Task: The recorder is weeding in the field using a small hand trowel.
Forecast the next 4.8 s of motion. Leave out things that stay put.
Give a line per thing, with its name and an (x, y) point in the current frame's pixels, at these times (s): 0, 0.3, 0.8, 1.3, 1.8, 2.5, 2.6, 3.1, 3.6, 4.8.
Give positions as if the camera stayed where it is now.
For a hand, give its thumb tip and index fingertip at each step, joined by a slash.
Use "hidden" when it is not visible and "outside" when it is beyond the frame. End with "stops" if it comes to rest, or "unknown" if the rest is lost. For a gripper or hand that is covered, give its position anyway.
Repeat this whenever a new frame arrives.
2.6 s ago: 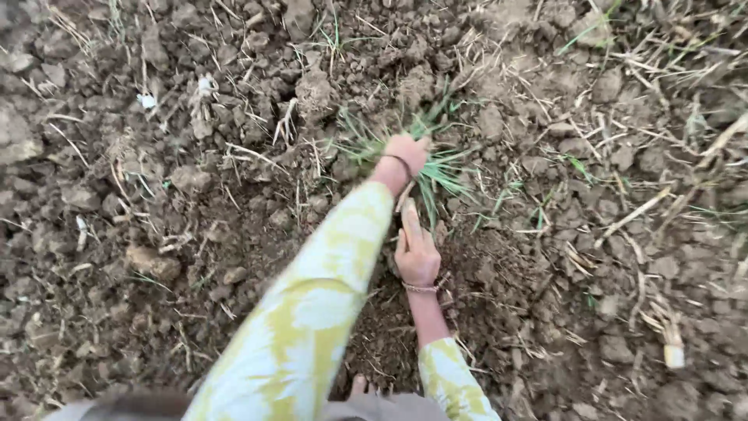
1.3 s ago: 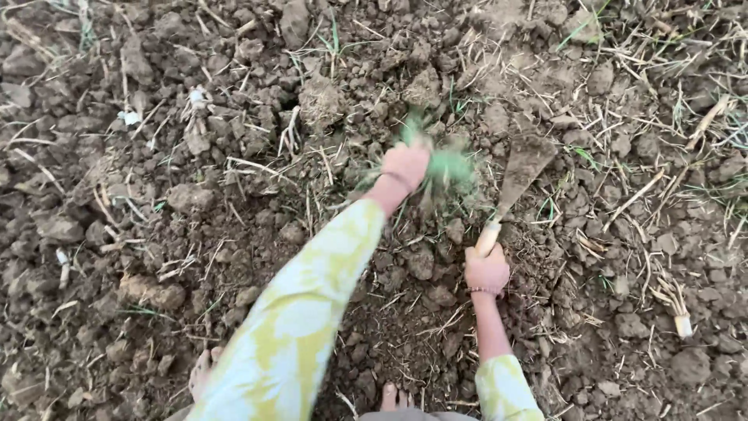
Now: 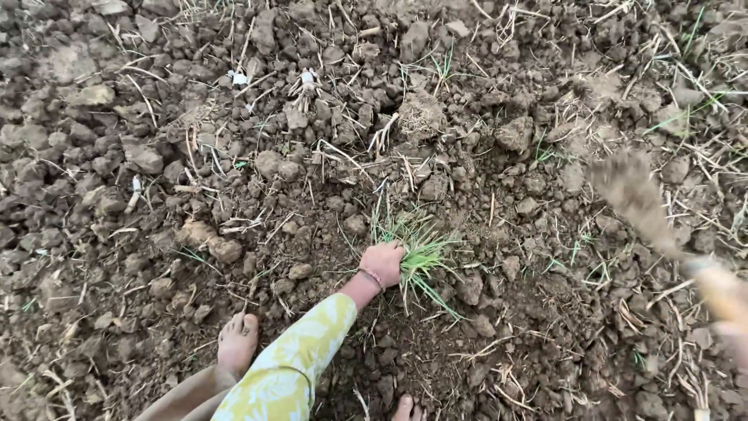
hand trowel with wooden handle: (678, 251) (563, 107) (454, 137) (619, 309) (506, 231) (474, 230) (477, 237) (521, 326) (546, 227) (531, 259)
bunch of green grass weeds: (411, 255) (415, 263) (418, 257) (414, 264) (469, 116) (449, 142) (441, 166) (437, 250) (431, 259) (535, 200)
left hand: (415, 269)/(401, 258) (419, 273)/(402, 261) (409, 268)/(406, 257) (406, 271)/(404, 261) (458, 113)/(461, 112) (436, 140)/(435, 141) (423, 177)/(421, 174) (422, 259)/(426, 251) (411, 267)/(417, 253) (523, 200)/(519, 200)
right hand: (666, 303)/(687, 277) (537, 69)/(562, 58) (451, 179)/(469, 153) (661, 357)/(664, 318) (505, 240)/(507, 232) (461, 241)/(471, 237) (463, 248)/(474, 240) (526, 365)/(536, 337) (556, 234)/(566, 232) (513, 289)/(531, 275)

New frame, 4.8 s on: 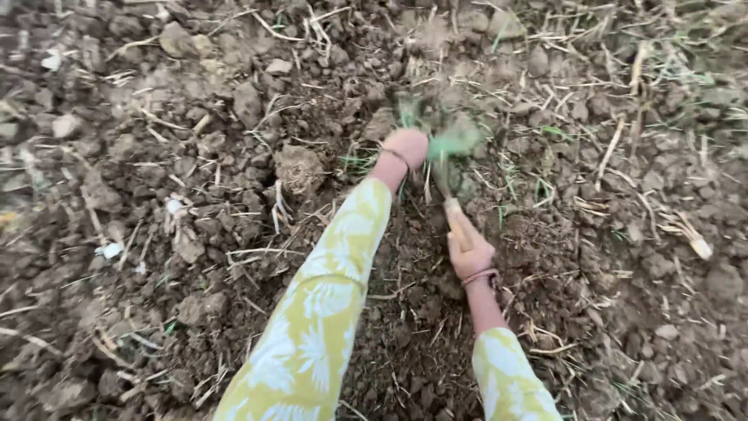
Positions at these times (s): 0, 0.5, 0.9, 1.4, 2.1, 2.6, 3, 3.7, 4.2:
hand trowel with wooden handle: (449, 199) (436, 214) (532, 291) (536, 215) (540, 228) (499, 183) (485, 178) (466, 217) (498, 267)
bunch of green grass weeds: (430, 140) (399, 221) (389, 245) (396, 245) (389, 232) (384, 227) (377, 224) (451, 154) (444, 174)
left hand: (421, 146)/(418, 148) (393, 228)/(397, 227) (382, 258)/(381, 254) (387, 255)/(386, 250) (377, 242)/(375, 237) (374, 241)/(372, 237) (366, 240)/(365, 234) (449, 160)/(433, 153) (428, 177)/(425, 176)
right hand: (450, 233)/(457, 212) (437, 233)/(445, 213) (567, 306)/(564, 292) (546, 223)/(553, 219) (548, 250)/(557, 230) (493, 199)/(497, 195) (475, 209)/(489, 201) (456, 237)/(456, 235) (478, 294)/(483, 290)

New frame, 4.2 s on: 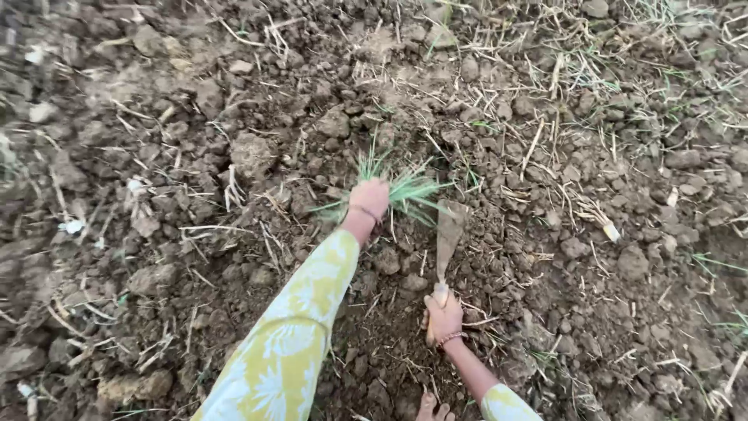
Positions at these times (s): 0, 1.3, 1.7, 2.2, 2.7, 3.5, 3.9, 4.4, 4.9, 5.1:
hand trowel with wooden handle: (443, 271) (422, 137) (417, 227) (404, 187) (431, 244) (455, 163) (394, 155) (406, 154) (433, 228) (429, 271)
bunch of green grass weeds: (395, 189) (344, 254) (346, 248) (343, 250) (348, 248) (356, 277) (348, 266) (347, 272) (381, 277) (402, 231)
left hand: (381, 191)/(379, 191) (336, 268)/(336, 260) (342, 267)/(336, 259) (336, 268)/(333, 259) (337, 263)/(336, 252) (351, 291)/(346, 282) (349, 281)/(338, 274) (345, 285)/(335, 277) (382, 279)/(391, 251) (398, 233)/(404, 207)
right hand: (425, 296)/(430, 293) (418, 175)/(419, 177) (422, 264)/(430, 257) (423, 204)/(423, 208) (437, 280)/(446, 276) (471, 169)/(489, 157) (406, 176)/(406, 159) (414, 175)/(418, 154) (452, 268)/(459, 242) (442, 301)/(443, 282)

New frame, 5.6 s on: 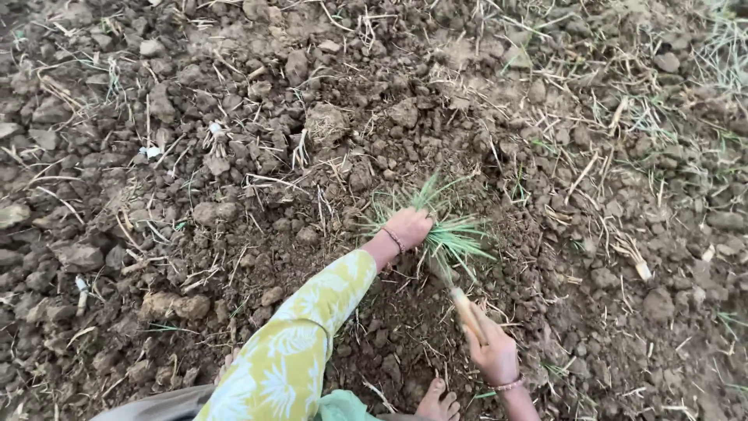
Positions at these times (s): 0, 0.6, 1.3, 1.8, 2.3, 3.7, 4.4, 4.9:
hand trowel with wooden handle: (455, 290) (577, 340) (592, 270) (488, 233) (488, 249) hidden (475, 242) (489, 289)
bunch of green grass weeds: (435, 228) (397, 228) (387, 232) (374, 229) (476, 197) (492, 176) (487, 192) (473, 201)
left hand: (426, 226)/(426, 225) (383, 223)/(381, 219) (390, 240)/(379, 231) (366, 234)/(365, 225) (469, 193)/(469, 192) (475, 169)/(481, 170) (482, 185)/(489, 185) (472, 177)/(464, 178)
right hand: (468, 327)/(477, 303) (609, 392)/(610, 353) (567, 230)/(565, 227) (483, 264)/(498, 244) (471, 286)/(499, 262) unknown

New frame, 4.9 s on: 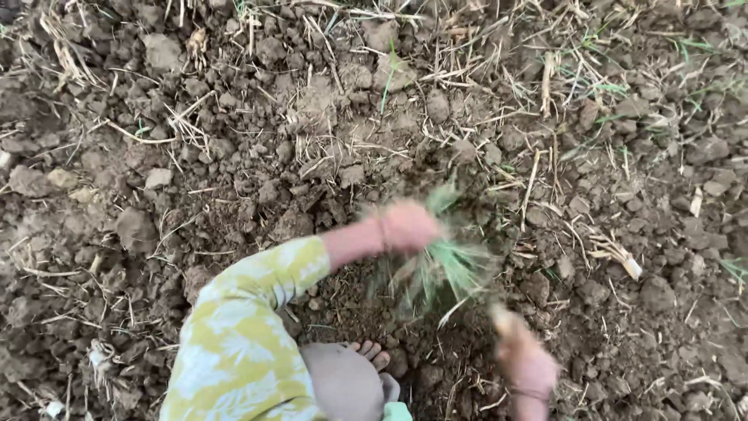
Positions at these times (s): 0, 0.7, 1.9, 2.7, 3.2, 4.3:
hand trowel with wooden handle: (496, 310) (381, 257) (428, 219) (453, 229) (567, 275) (567, 275)
bunch of green grass weeds: (439, 248) (379, 85) (384, 92) (311, 98) (531, 151) outside
left hand: (427, 221)/(419, 223) (372, 92)/(379, 81) (395, 115)/(381, 97) (336, 99)/(344, 106) (519, 176)/(522, 160) (657, 153)/(652, 159)
right hand: (510, 329)/(518, 318) (378, 313)/(390, 293) (425, 255)/(440, 224) (463, 271)/(476, 239) (568, 295)/(589, 265) outside

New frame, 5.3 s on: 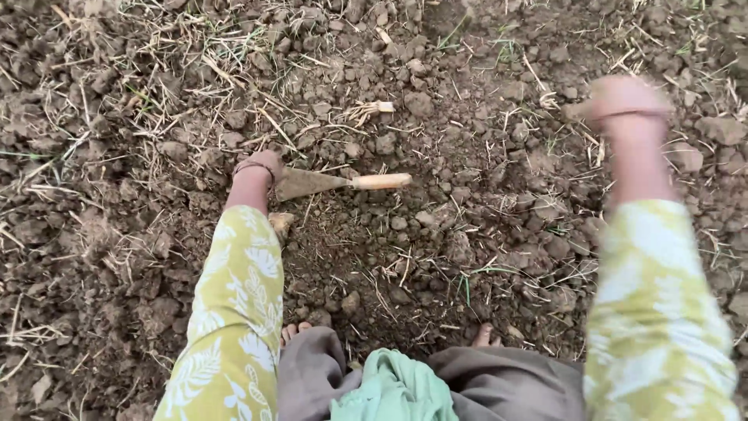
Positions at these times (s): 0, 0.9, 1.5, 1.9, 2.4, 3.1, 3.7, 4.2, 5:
hand trowel with wooden handle: (341, 182) (379, 195) (439, 209) (488, 246) (452, 220) (444, 259) (424, 239) (394, 205) (376, 214)
left hand: (283, 172)/(276, 172) (292, 209)/(290, 190) (356, 264)/(333, 209) (355, 250)/(335, 207) (353, 248)/(361, 221) (332, 234)/(309, 209) (327, 240)/(308, 216) stops
right hand: (594, 107)/(604, 109) (393, 205)/(392, 196) (456, 223)/(456, 216) (506, 274)/(507, 249) (480, 262)/(482, 237) (467, 280)/(462, 257) (445, 268)/(443, 241) (414, 230)/(408, 204) (387, 233)/(383, 207)

